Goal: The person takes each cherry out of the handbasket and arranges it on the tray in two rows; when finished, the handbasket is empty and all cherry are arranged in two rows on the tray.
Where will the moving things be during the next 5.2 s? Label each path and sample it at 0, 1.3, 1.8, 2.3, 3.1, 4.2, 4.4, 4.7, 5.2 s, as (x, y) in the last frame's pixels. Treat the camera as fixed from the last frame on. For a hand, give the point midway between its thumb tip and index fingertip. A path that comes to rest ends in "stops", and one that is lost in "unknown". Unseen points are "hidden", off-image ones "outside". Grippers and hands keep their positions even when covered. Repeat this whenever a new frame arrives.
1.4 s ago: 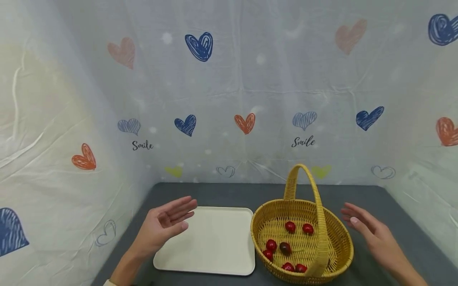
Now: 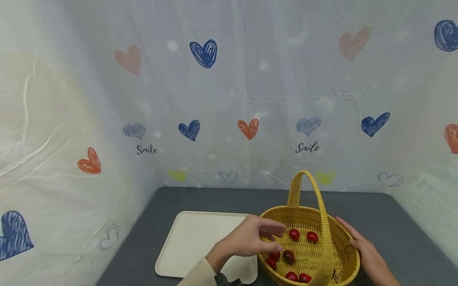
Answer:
dark red cherry: (288, 257) (293, 252) (280, 237) (230, 204) (239, 213) (250, 223) stops
left hand: (283, 239) (296, 256) (279, 236) (229, 205) (238, 214) (250, 223) (249, 220) (253, 213) (270, 233)

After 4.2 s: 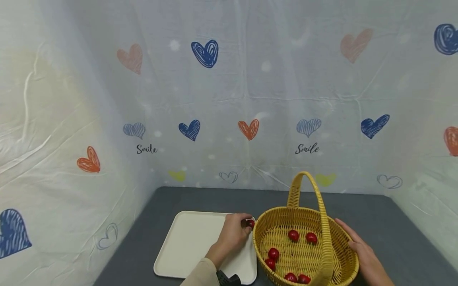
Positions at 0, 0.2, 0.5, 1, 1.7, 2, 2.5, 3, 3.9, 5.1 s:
red cherry: (304, 280) (304, 280) (304, 280) (304, 280) (304, 280) (304, 275) (304, 268) (299, 239) (244, 222) (229, 221)
left hand: (250, 224) (248, 221) (252, 214) (270, 234) (305, 273) (310, 281) (307, 272) (307, 243) (248, 223) (229, 223)

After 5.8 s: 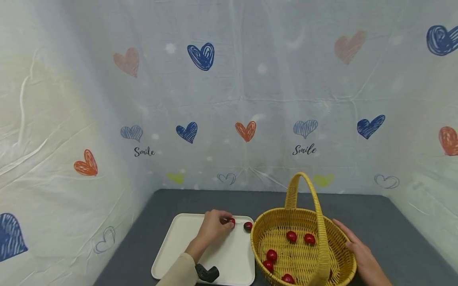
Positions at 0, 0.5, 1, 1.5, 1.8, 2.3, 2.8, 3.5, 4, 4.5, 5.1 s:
red cherry: hidden hidden hidden hidden hidden hidden hidden (305, 252) (309, 255) (314, 250) (284, 229)
left hand: (232, 222) (230, 216) (256, 224) (300, 241) (319, 249) (318, 273) (318, 273) (309, 257) (315, 259) (321, 254) (286, 229)

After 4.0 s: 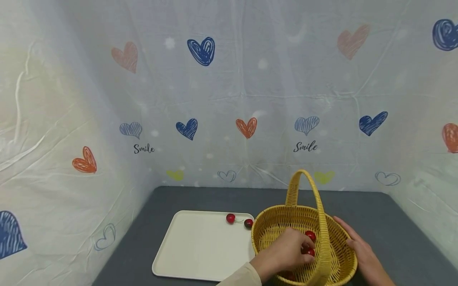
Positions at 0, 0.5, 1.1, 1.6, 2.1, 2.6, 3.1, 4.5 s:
red cherry: (310, 253) (316, 248) (285, 227) (231, 220) (202, 221) (208, 217) (212, 216) (213, 216)
left hand: (315, 257) (322, 251) (287, 227) (232, 220) (203, 222) (209, 218) (212, 218) (259, 236)

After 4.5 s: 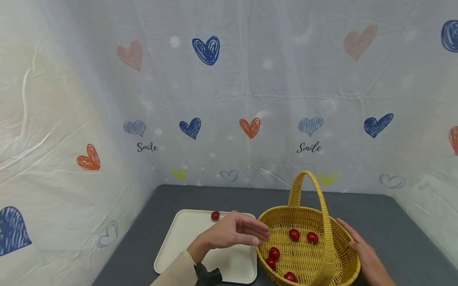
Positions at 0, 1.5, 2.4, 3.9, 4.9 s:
red cherry: (290, 277) (301, 253) (305, 251) (197, 216) (195, 216)
left hand: (262, 236) (301, 253) (306, 253) (198, 218) (195, 217)

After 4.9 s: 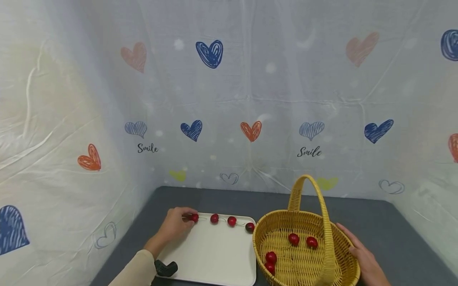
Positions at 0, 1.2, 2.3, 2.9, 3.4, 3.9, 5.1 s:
red cherry: (293, 239) (293, 239) (294, 239) (297, 250) (291, 249) (297, 237) (225, 245)
left hand: (194, 219) (252, 212) (298, 237) (296, 249) (296, 256) (299, 238) (227, 249)

